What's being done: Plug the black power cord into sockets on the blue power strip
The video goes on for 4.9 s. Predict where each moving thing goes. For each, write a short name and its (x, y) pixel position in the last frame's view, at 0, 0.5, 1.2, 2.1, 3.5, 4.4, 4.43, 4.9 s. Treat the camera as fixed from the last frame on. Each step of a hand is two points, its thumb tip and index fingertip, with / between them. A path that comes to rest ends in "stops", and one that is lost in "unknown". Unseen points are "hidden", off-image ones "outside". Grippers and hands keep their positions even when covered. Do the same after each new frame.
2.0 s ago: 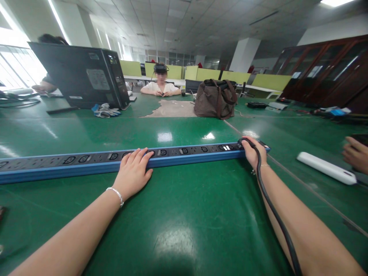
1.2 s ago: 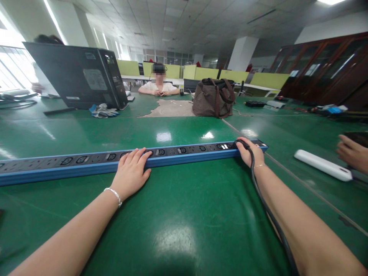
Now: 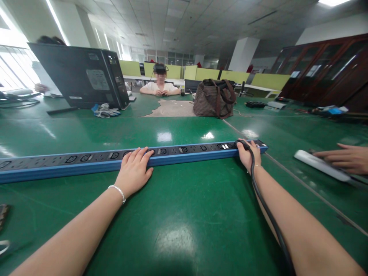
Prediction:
black power cord with plug: (260, 198) (253, 196) (242, 194) (234, 196) (229, 197) (186, 199) stops

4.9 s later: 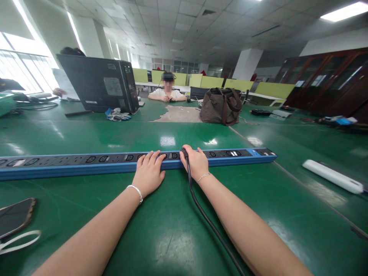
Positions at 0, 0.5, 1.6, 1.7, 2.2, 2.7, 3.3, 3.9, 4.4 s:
black power cord with plug: (195, 202) (194, 203) (196, 202) (196, 202) (195, 202) (195, 203) (195, 202) (184, 203) (165, 205)
left hand: (163, 170)/(165, 156) (163, 170)/(165, 156) (163, 169)/(164, 154) (162, 169)/(163, 154) (162, 166)/(160, 152) (145, 158)/(148, 151) (145, 157)/(148, 151) (149, 157)/(149, 150) (163, 162)/(166, 153)
right hand: (181, 152)/(182, 148) (182, 154)/(182, 150) (182, 156)/(184, 147) (182, 156)/(184, 149) (182, 156)/(182, 151) (182, 156)/(184, 150) (182, 155)/(184, 150) (176, 156)/(177, 149) (170, 162)/(171, 151)

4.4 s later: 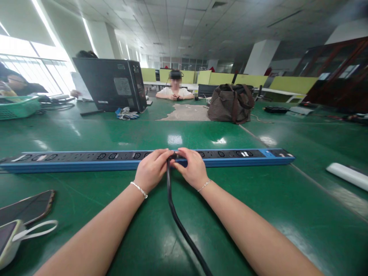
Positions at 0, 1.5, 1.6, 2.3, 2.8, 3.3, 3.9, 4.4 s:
black power cord with plug: (171, 205) (144, 205) (144, 206) (146, 211) (149, 213) (147, 210) (147, 208) (142, 202)
left hand: (169, 161)/(172, 152) (158, 157)/(161, 151) (159, 158)/(161, 152) (160, 162)/(160, 154) (159, 162)/(161, 153) (163, 162)/(161, 153) (161, 157)/(160, 149) (146, 146)/(144, 138)
right hand: (176, 161)/(177, 151) (187, 157)/(184, 149) (187, 157)/(184, 149) (185, 160)/(181, 153) unknown

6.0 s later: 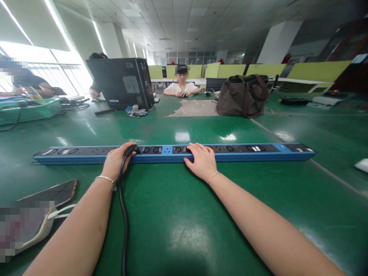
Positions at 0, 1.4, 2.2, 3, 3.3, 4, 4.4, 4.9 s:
black power cord with plug: (122, 200) (122, 200) (144, 197) (153, 198) (153, 198) (155, 198) (155, 200) (156, 197)
left hand: (134, 151)/(134, 144) (136, 152)/(133, 144) (159, 147)/(157, 138) (167, 152)/(168, 145) (167, 152)/(168, 145) (161, 153)/(163, 142) (162, 154)/(164, 145) (162, 155)/(164, 146)
right hand: (186, 158)/(187, 149) (186, 158)/(186, 149) (186, 158)/(186, 150) (186, 158)/(186, 149) (185, 158)/(186, 149) (163, 158)/(160, 149) (162, 157)/(160, 150) (166, 154)/(165, 143)

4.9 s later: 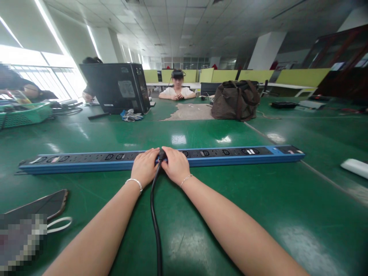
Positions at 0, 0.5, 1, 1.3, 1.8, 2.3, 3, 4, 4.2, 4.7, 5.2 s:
black power cord with plug: (152, 204) (152, 203) (203, 200) (201, 201) (198, 203) (198, 204) (199, 206) (200, 205) (210, 201) (261, 207) (260, 207)
right hand: (163, 159)/(161, 148) (164, 154)/(163, 147) (197, 147)/(197, 141) (196, 151)/(195, 145) (195, 155)/(193, 149) (194, 154)/(194, 150) (194, 155)/(195, 147) (193, 154)/(195, 149) (201, 145)/(202, 139) (244, 143)/(241, 140) (238, 146)/(236, 142)

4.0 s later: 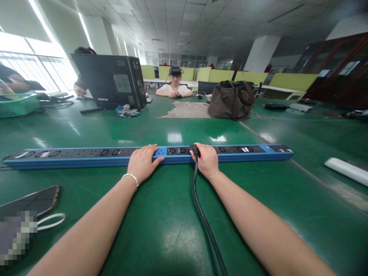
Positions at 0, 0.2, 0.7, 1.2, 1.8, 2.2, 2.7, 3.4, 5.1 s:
black power cord with plug: (197, 201) (207, 196) (254, 201) (253, 202) (245, 202) (243, 202) (243, 202) (244, 205) (283, 203)
right hand: (191, 151)/(192, 146) (199, 142)/(200, 136) (239, 142)/(236, 138) (234, 144)/(232, 141) (232, 149)/(229, 144) (232, 149)/(230, 143) (231, 148)/(232, 144) (231, 149)/(232, 144) (259, 146)/(256, 144)

